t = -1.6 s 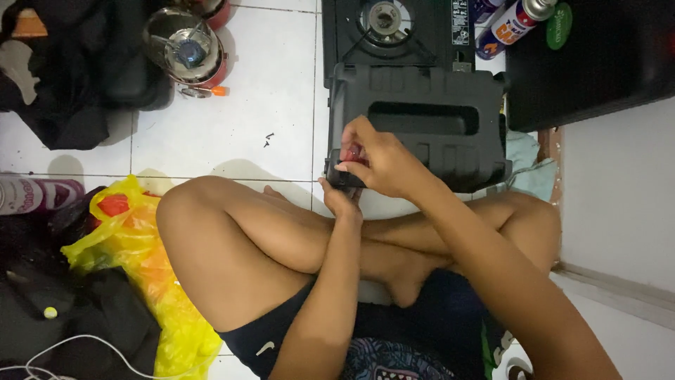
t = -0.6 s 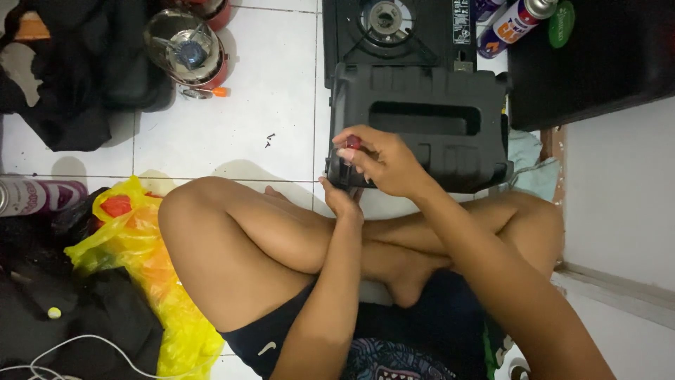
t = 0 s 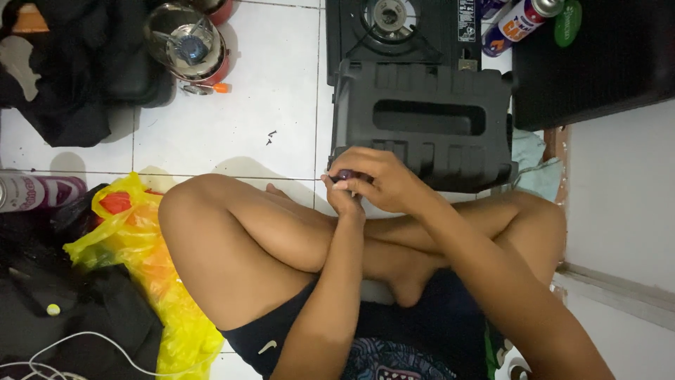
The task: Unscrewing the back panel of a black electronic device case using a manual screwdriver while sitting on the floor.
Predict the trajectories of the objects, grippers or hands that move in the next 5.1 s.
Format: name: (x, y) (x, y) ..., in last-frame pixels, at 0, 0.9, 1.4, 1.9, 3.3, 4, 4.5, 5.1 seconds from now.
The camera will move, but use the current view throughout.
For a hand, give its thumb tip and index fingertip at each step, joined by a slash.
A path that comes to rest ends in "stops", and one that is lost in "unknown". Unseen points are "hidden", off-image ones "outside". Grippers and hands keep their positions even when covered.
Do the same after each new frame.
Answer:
red-handled screwdriver: (347, 175) (357, 160) (357, 163) (363, 161) (364, 166) (361, 161) (355, 158) (354, 159)
right hand: (337, 179)/(331, 174) (351, 165)/(346, 161) (350, 167)/(345, 162) (355, 162)/(351, 158) (357, 170)/(354, 162) (353, 166)/(350, 153) (360, 150)/(346, 145) (359, 148)/(342, 140)

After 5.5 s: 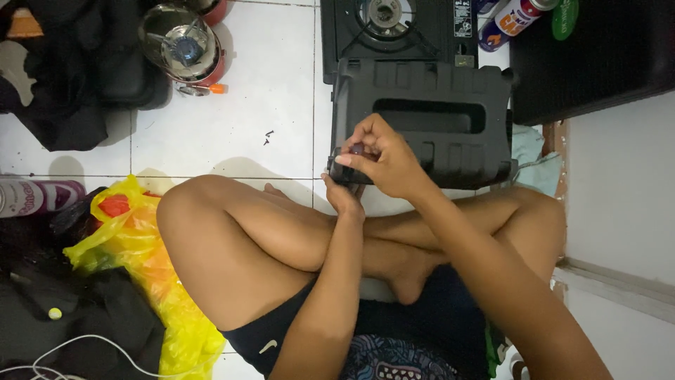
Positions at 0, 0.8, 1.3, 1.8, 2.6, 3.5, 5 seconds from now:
red-handled screwdriver: (355, 151) (347, 148) (377, 146) (432, 197) (422, 211) (427, 175) (418, 177)
left hand: (320, 170)/(338, 169) (321, 171)/(339, 169) (319, 167)/(331, 168) (346, 195)/(341, 180) (333, 183)/(335, 183) (340, 179)/(339, 181) (336, 182)/(338, 176)
right hand: (343, 157)/(354, 142) (347, 152)/(336, 147) (379, 146)/(368, 134) (453, 194)/(442, 185) (441, 204)/(430, 197) (410, 169)/(415, 157) (403, 168)/(406, 164)

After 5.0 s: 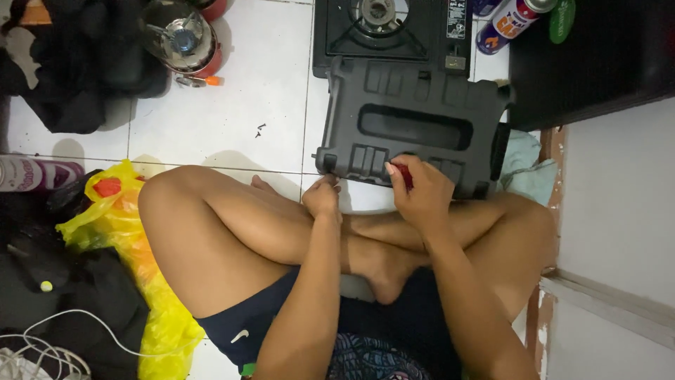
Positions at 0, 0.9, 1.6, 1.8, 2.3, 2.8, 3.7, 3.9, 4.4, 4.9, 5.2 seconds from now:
black plastic device case: (413, 128) (413, 128) (413, 128) (413, 128) (413, 128) (401, 133) (351, 147) (355, 154) (379, 147) (429, 159) (440, 158)
red-handled screwdriver: (405, 176) (414, 175) (416, 172) (414, 171) (534, 134) (486, 166) (464, 136) (463, 160) (417, 263) (439, 253) (401, 249)
small black screw: (336, 182) (287, 166) (263, 125) (262, 125) (260, 123) (260, 123) hidden hidden hidden hidden hidden
left hand: (331, 180)/(333, 174) (296, 160)/(295, 167) (254, 123)/(247, 126) (256, 122)/(251, 125) (306, 146)/(300, 139) (336, 136)/(292, 144) (274, 152)/(288, 168) (276, 153)/(293, 163) (285, 147)/(295, 144) (365, 131)/(375, 109) (291, 183)/(302, 184)
right hand: (390, 166)/(394, 162) (397, 163)/(402, 163) (399, 159)/(402, 158) (397, 157)/(399, 156) (521, 133)/(517, 159) (461, 165)/(472, 163) (431, 155)/(441, 122) (429, 176)/(441, 142) (397, 258)/(419, 224) (418, 236)/(441, 225) (380, 231)/(402, 228)

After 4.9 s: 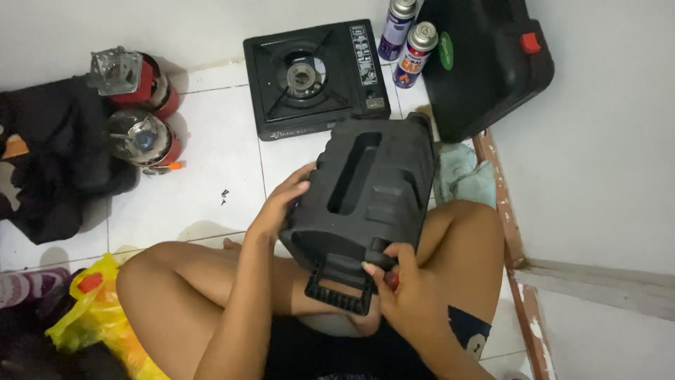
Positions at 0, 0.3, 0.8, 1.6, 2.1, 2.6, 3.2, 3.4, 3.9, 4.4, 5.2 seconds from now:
black plastic device case: (361, 201) (360, 201) (361, 189) (355, 177) stops
red-handled screwdriver: (391, 281) (356, 284) (318, 262) (382, 250) (410, 256) (388, 240) (383, 225) (387, 225) (381, 228) (379, 231) (373, 222)
left hand: (306, 189)/(318, 167) (256, 247)/(271, 244) (309, 210)/(298, 213) (271, 229)/(257, 228) (331, 246)/(312, 241) (344, 240)/(332, 236) (347, 234)/(337, 229) (347, 233)/(339, 229) (347, 233)/(343, 229) (348, 233)/(347, 231) (347, 233)/(342, 231)
right hand: (369, 269)/(388, 254) (334, 272)/(352, 265) (307, 251)/(321, 252) (367, 251)/(361, 244) (397, 256)/(398, 248) (374, 238)/(377, 234) (371, 222)/(372, 221) (376, 222)/(376, 224) (370, 225)/(382, 221) (368, 232)/(379, 228) (376, 215)/(390, 224)

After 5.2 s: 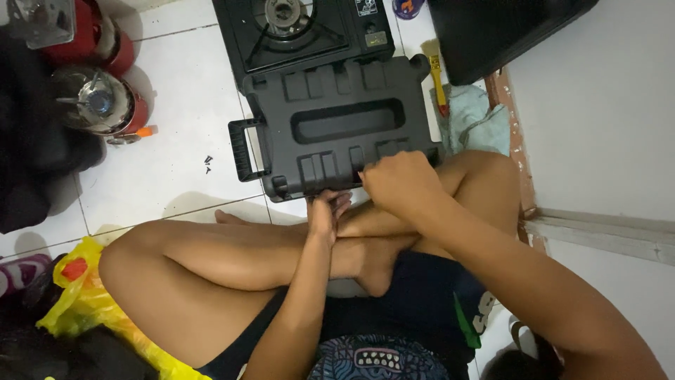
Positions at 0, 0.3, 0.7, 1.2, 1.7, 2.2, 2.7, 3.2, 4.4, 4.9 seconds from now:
red-handled screwdriver: (364, 180) (363, 185) (370, 192) (355, 188) (361, 180) (367, 181) (362, 177) (366, 181) (359, 179) (362, 166)
right hand: (367, 173)/(383, 181) (368, 174)/(383, 179) (374, 194)/(390, 194) (358, 166)/(374, 180) (369, 178)/(383, 185) (387, 144)/(363, 164) (371, 149)/(371, 143) (371, 153)/(359, 154) (377, 152)/(356, 161) (356, 168)/(364, 160)

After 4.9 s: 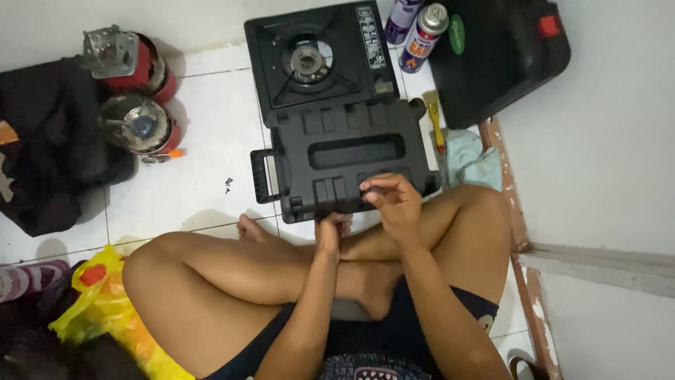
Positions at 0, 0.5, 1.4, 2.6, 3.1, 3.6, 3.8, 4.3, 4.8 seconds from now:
right hand: (367, 194)/(374, 187) (379, 187)/(362, 189) (364, 193)/(367, 180) (368, 183)/(355, 170) (354, 176)/(367, 175) (352, 181)/(349, 175) (368, 170)/(367, 165) (368, 168)/(354, 172) (368, 186)/(384, 199)

